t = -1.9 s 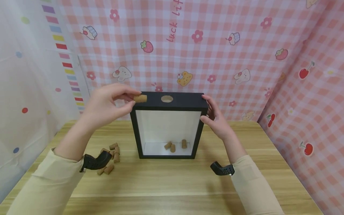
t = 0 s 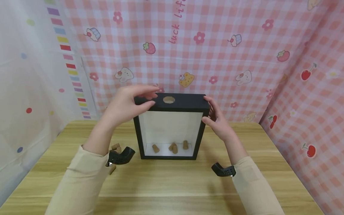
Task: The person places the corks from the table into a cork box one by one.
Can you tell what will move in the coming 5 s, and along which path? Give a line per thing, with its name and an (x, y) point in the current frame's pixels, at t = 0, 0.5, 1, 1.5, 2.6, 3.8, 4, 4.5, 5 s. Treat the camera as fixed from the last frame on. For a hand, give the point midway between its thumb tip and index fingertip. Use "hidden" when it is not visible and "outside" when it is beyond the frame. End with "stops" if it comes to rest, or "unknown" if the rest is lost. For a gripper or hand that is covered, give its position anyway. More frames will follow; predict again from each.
brown cork: hidden hidden (105, 157) (105, 157) (105, 157) (104, 159) (104, 159) (105, 150) (107, 127)
left hand: (156, 97) (132, 99) (114, 112) (109, 131) (105, 152) (108, 156) (108, 155) (107, 149) (109, 127)

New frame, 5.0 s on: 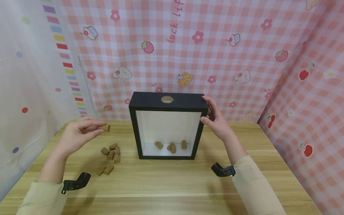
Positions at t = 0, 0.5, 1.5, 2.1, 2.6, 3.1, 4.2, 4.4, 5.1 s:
brown cork: (105, 127) (122, 104) (166, 96) (160, 152) stops
left hand: (106, 127) (123, 104) (165, 93) (156, 91) (127, 96) (110, 116) (108, 145) (109, 147) (107, 150)

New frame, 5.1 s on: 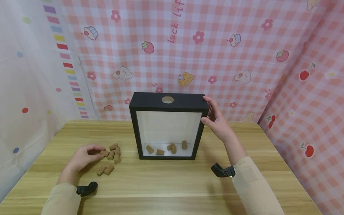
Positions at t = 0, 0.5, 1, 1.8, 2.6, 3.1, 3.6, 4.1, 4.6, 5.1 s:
brown cork: (104, 153) (102, 154) (103, 146) (115, 120) (143, 102) (161, 97) (169, 97) (161, 146) stops
left hand: (107, 150) (105, 150) (104, 143) (114, 120) (141, 100) (161, 94) (169, 93) (170, 93) (154, 94) (130, 101)

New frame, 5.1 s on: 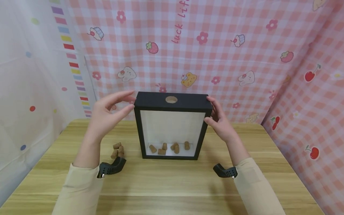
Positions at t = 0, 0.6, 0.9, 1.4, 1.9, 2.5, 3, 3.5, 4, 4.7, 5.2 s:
brown cork: (105, 169) (105, 169) (105, 169) (105, 169) (105, 169) (105, 167) (104, 165) (104, 157) (108, 133) (134, 103) (163, 100)
left hand: (134, 100) (119, 124) (116, 138) (110, 157) (109, 164) (110, 163) (109, 161) (108, 153) (110, 132) (134, 104) (162, 99)

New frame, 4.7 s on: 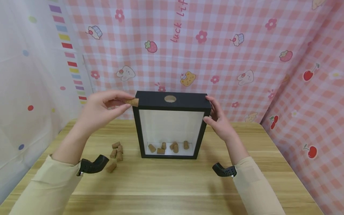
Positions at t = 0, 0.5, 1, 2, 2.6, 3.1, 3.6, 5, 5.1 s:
brown cork: (133, 102) (161, 99) (170, 94) (170, 98) (171, 98) (181, 149) stops
left hand: (133, 104) (161, 98) (169, 92) (170, 95) (171, 98) (171, 96) (143, 90) (115, 145) (115, 147)

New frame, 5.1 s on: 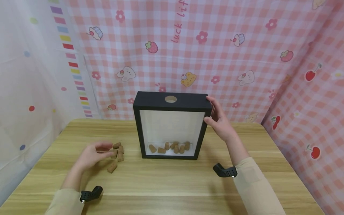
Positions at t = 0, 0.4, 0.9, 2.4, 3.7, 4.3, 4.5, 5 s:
brown cork: (114, 154) (114, 154) (114, 154) (114, 155) (106, 134) (114, 102) (124, 96) (157, 94)
left hand: (116, 147) (116, 149) (117, 151) (119, 152) (106, 133) (113, 102) (123, 96) (154, 92)

